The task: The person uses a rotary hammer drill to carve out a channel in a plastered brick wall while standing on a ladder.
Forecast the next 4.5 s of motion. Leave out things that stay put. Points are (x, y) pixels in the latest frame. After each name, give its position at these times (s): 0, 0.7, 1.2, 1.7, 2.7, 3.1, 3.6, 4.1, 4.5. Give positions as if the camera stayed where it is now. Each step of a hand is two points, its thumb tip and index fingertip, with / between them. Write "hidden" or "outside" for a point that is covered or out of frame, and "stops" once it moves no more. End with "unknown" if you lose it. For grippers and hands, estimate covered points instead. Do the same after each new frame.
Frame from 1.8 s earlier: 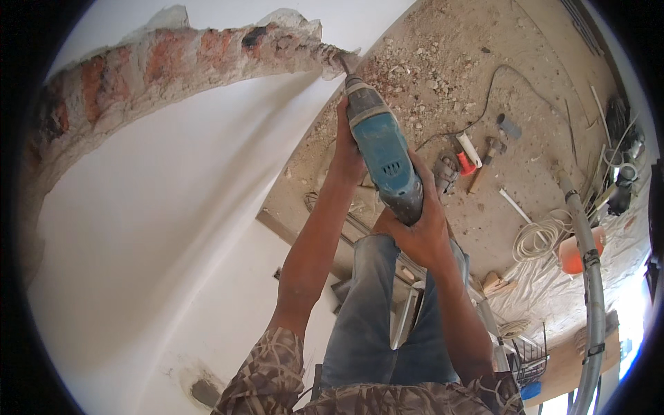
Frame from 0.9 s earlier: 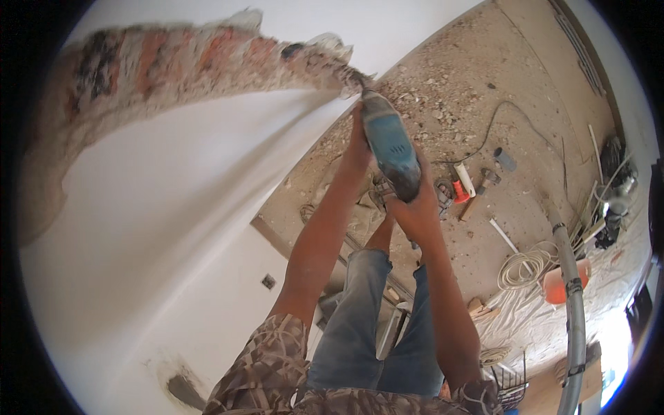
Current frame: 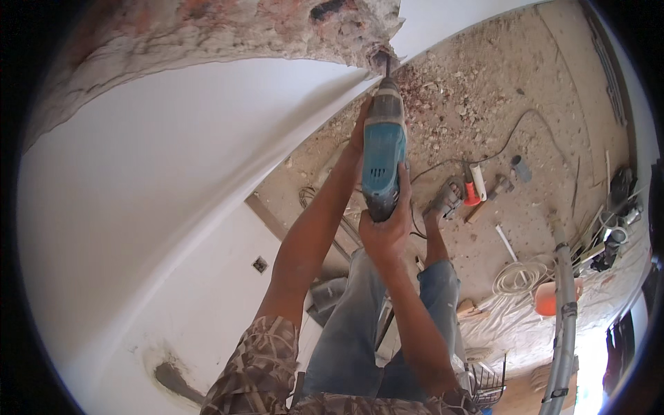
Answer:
teal rotary hammer drill: (384, 145) (420, 191) (405, 190) (408, 175) (410, 194) (425, 182) (424, 180) (394, 206) (379, 156)
left hand: (368, 90)/(401, 103) (409, 137)/(423, 145) (385, 145)/(415, 149) (391, 125)/(412, 134) (392, 141)/(420, 150) (405, 127)/(426, 137) (402, 124)/(422, 131) (373, 138)/(408, 156) (362, 82)/(400, 103)
right hand: (377, 208)/(404, 162) (405, 255)/(437, 221) (391, 249)/(423, 218) (394, 238)/(428, 201) (397, 250)/(428, 221) (410, 246)/(425, 227) (410, 246)/(432, 217) (381, 278)/(420, 241) (367, 238)/(408, 182)

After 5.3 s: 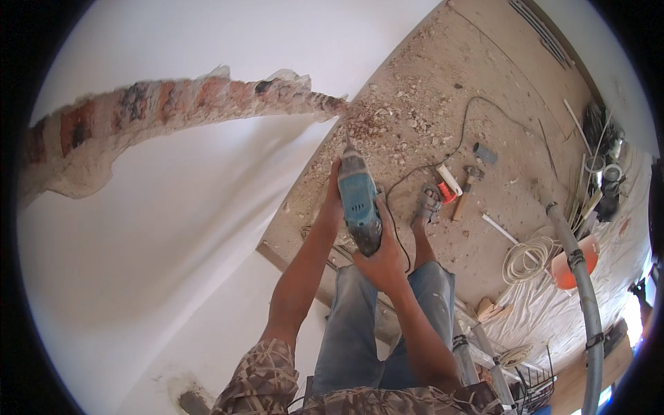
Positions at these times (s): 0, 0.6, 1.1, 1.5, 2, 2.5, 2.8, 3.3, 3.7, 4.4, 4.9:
teal rotary hammer drill: (358, 195) (387, 171) (355, 140) (343, 131) (303, 135) (353, 137) (401, 177) (322, 142) (336, 157) (326, 137) (355, 179)
left hand: (336, 161)/(363, 168) (343, 131)/(365, 135) (321, 112)/(347, 119) (315, 111)/(342, 116) (286, 113)/(314, 115) (322, 109)/(355, 120) (374, 128)/(404, 148) (302, 121)/(325, 123) (317, 129)/(341, 139) (309, 117)/(334, 123) (332, 142)/(354, 155)
right hand: (363, 250)/(381, 201) (403, 219)/(427, 174) (368, 179)/(393, 131) (353, 170)/(378, 114) (297, 174)/(329, 123) (363, 186)/(389, 130) (409, 234)/(438, 185) (319, 185)/(346, 134) (339, 211)/(361, 158) (330, 169)/(355, 121) (363, 235)/(390, 184)

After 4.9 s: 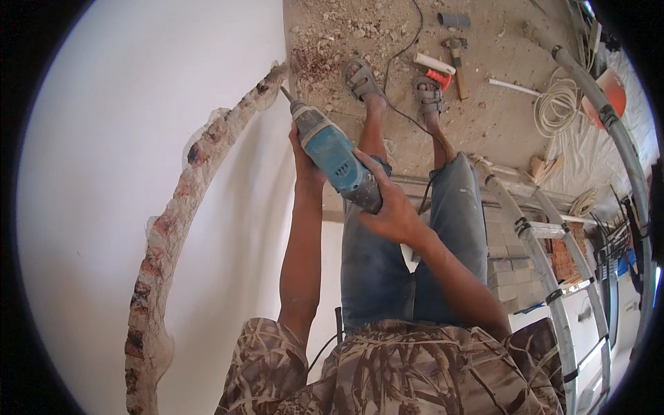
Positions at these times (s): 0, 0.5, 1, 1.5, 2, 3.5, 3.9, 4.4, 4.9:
teal rotary hammer drill: (331, 151) (306, 153) (281, 130) (311, 143) (273, 137) (339, 178) (319, 179) (293, 170) (365, 189)
left hand: (290, 124)/(319, 119) (263, 125)/(293, 118) (254, 110)/(283, 99) (271, 119)/(300, 113) (252, 121)/(274, 110) (280, 152)/(312, 134) (268, 150)/(301, 132) (260, 149)/(281, 129) (301, 160)/(332, 140)
right hand: (367, 208)/(362, 147) (344, 208)/(338, 144) (304, 178)/(297, 122) (349, 197)/(342, 134) (302, 187)/(290, 131) (382, 234)/(377, 179) (355, 230)/(347, 179) (327, 227)/(307, 173) (417, 254)/(404, 197)

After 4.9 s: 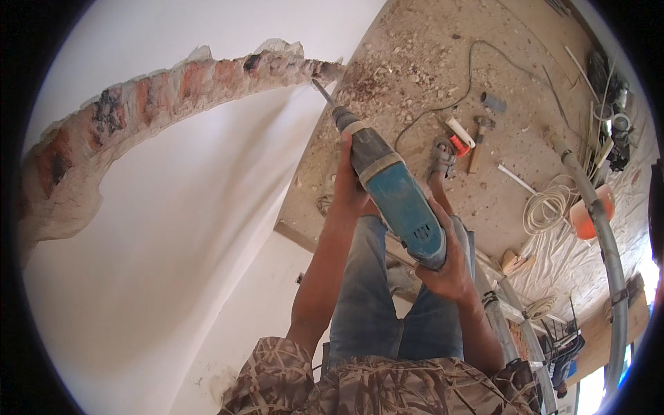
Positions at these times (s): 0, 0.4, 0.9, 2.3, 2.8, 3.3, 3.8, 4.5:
teal rotary hammer drill: (391, 185) (386, 161) (337, 123) (327, 153) (356, 189) (350, 173) (353, 143) (320, 135)
left hand: (338, 135)/(372, 135) (331, 110)/(363, 111) (306, 101)/(336, 98) (287, 96)/(333, 92) (314, 131)/(353, 124) (310, 118)/(348, 113) (318, 102)/(349, 99) (292, 93)/(331, 89)
right hand: (421, 265)/(431, 199) (431, 241)/(431, 165) (356, 182)/(363, 114) (343, 231)/(351, 141) (371, 272)/(384, 206) (365, 250)/(377, 186) (371, 214)/(381, 143) (335, 203)/(341, 124)

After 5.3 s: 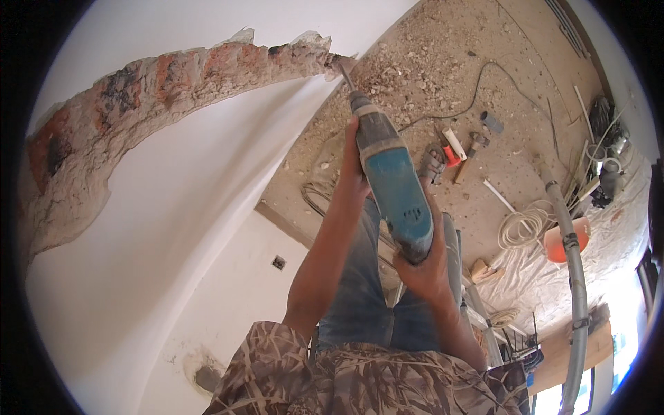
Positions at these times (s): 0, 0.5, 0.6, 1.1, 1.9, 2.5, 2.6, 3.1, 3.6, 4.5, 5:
teal rotary hammer drill: (391, 174) (371, 131) (370, 123) (387, 168) (374, 180) (343, 147) (363, 176) (384, 221) (362, 195) (375, 215) (379, 202)
left hand: (352, 117)/(383, 119) (335, 82)/(368, 86) (335, 79)/(366, 83) (347, 112)/(381, 120) (327, 114)/(369, 119) (312, 98)/(352, 104) (328, 121)/(367, 126) (345, 159)/(382, 158) (326, 132)/(365, 132) (332, 148)/(371, 149) (333, 135)/(374, 137)
right hand: (401, 250)/(428, 191) (379, 192)/(403, 136) (374, 178)/(398, 125) (397, 234)/(422, 180) (386, 266)/(417, 200) (343, 223)/(380, 151) (368, 245)/(401, 177) (387, 298)/(422, 253) (368, 280)/(399, 228) (381, 296)/(411, 248) (388, 295)/(423, 253)

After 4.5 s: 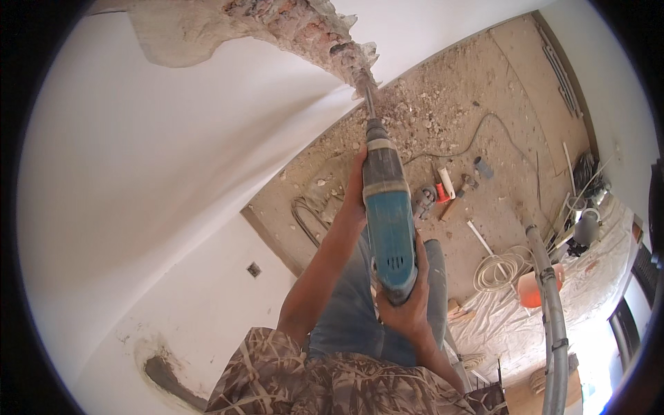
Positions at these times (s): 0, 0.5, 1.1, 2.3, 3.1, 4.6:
teal rotary hammer drill: (388, 207) (396, 193) (375, 162) (408, 176) (437, 204) (399, 204)
left hand: (358, 146)/(390, 154) (365, 133)/(396, 144) (347, 93)/(383, 103) (370, 110)/(399, 121) (401, 135)/(415, 143) (361, 131)/(403, 148)
right hand: (384, 286)/(421, 236) (391, 285)/(433, 238) (375, 246)/(417, 166) (413, 265)/(449, 207) (448, 294)/(465, 239) (398, 299)/(433, 234)

